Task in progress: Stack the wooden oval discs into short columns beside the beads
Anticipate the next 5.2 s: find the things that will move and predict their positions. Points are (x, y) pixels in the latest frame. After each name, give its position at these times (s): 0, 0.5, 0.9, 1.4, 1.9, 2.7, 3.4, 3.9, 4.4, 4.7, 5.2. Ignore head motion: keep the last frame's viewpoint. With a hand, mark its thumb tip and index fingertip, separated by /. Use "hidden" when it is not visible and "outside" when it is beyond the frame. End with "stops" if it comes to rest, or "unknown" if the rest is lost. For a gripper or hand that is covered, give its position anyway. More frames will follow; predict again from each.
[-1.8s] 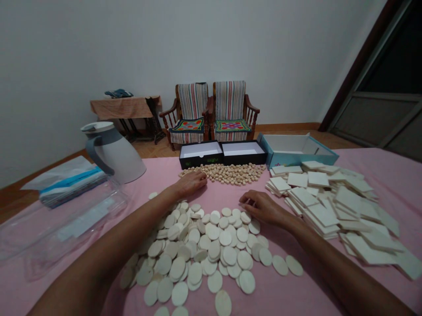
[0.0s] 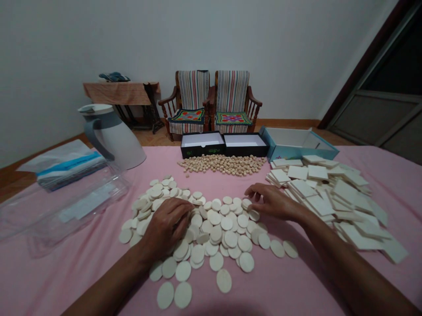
pale wooden oval disc: (247, 203) (245, 202) (206, 181) (199, 182) (199, 181) (199, 181) hidden hidden hidden hidden hidden
pale wooden oval disc: hidden hidden hidden hidden (198, 197) (213, 185) (199, 181) (199, 181) (199, 181) (199, 181) hidden
pale wooden oval disc: hidden hidden hidden hidden hidden (200, 201) (200, 201) (200, 201) (203, 199) (208, 194) (198, 180)
right hand: (252, 206)/(247, 197) (249, 206)/(243, 200) (209, 185)/(206, 181) (201, 186)/(197, 182) (203, 197)/(196, 197) (216, 188)/(212, 184) (204, 194)/(200, 191) (210, 195)/(208, 194) (207, 204)/(203, 197) (212, 198)/(208, 193) (201, 183)/(198, 179)

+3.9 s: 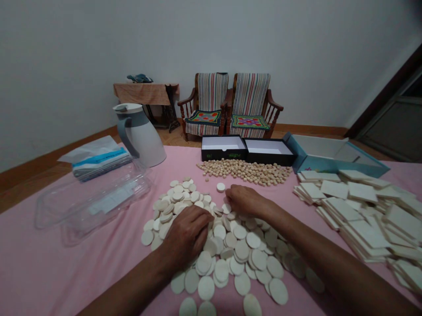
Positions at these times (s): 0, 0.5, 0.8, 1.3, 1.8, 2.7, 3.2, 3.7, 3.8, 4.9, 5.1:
pale wooden oval disc: (226, 208) (226, 207) (231, 202) (221, 186) (221, 186) hidden hidden hidden hidden hidden hidden
pale wooden oval disc: hidden hidden hidden hidden (219, 210) (220, 187) (221, 184) (221, 184) (221, 184) (221, 184) hidden
pale wooden oval disc: hidden hidden hidden hidden hidden hidden hidden hidden hidden (240, 200) (227, 183)
right hand: (232, 202)/(229, 201) (229, 212)/(224, 204) (234, 206)/(229, 199) (222, 189)/(219, 184) (224, 217)/(218, 210) (217, 187)/(221, 181) (219, 182)/(220, 177) (221, 189)/(217, 190) (222, 188)/(218, 190) (246, 205)/(238, 199) (230, 189)/(228, 183)

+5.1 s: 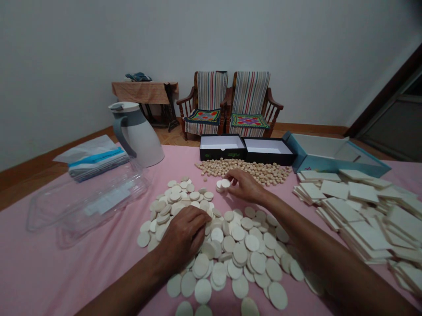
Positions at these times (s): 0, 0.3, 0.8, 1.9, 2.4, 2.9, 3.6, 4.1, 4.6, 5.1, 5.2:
pale wooden oval disc: hidden hidden (237, 212) (239, 212) (240, 190) (232, 186) (220, 179) (219, 181) hidden hidden hidden
right hand: (229, 189)/(226, 183) (222, 188)/(222, 182) (247, 217)/(232, 213) (246, 214)/(236, 213) (243, 193)/(243, 188) (235, 188)/(233, 184) (220, 183)/(222, 180) (219, 187)/(219, 179) (219, 187)/(218, 183) (215, 184)/(216, 179) (217, 183)/(217, 177)

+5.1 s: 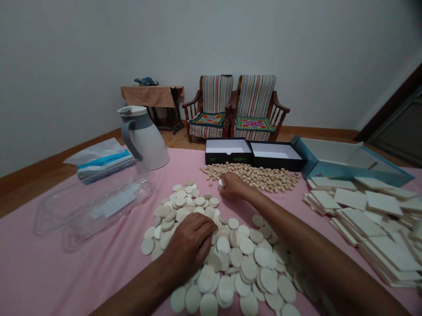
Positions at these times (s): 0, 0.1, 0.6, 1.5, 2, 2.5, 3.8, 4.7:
pale wooden oval disc: hidden hidden hidden (235, 224) (238, 224) (265, 199) (254, 205) (254, 203)
right hand: (221, 189)/(221, 184) (223, 188)/(223, 182) (262, 224)/(253, 218) (244, 226)/(232, 220) (241, 229)/(236, 222) (265, 199)/(266, 198) (256, 211)/(257, 206) (255, 208)/(256, 206)

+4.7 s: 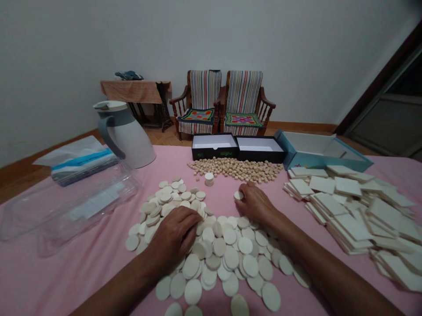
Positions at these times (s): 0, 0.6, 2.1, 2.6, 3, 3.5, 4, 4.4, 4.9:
pale wooden oval disc: (239, 195) (218, 180) stops
left hand: (196, 225)/(204, 223) (195, 227)/(204, 224) (211, 185)/(215, 178) (212, 185)/(213, 180) stops
right hand: (239, 199)/(241, 197) (219, 183)/(218, 180) (249, 198)/(244, 196) stops

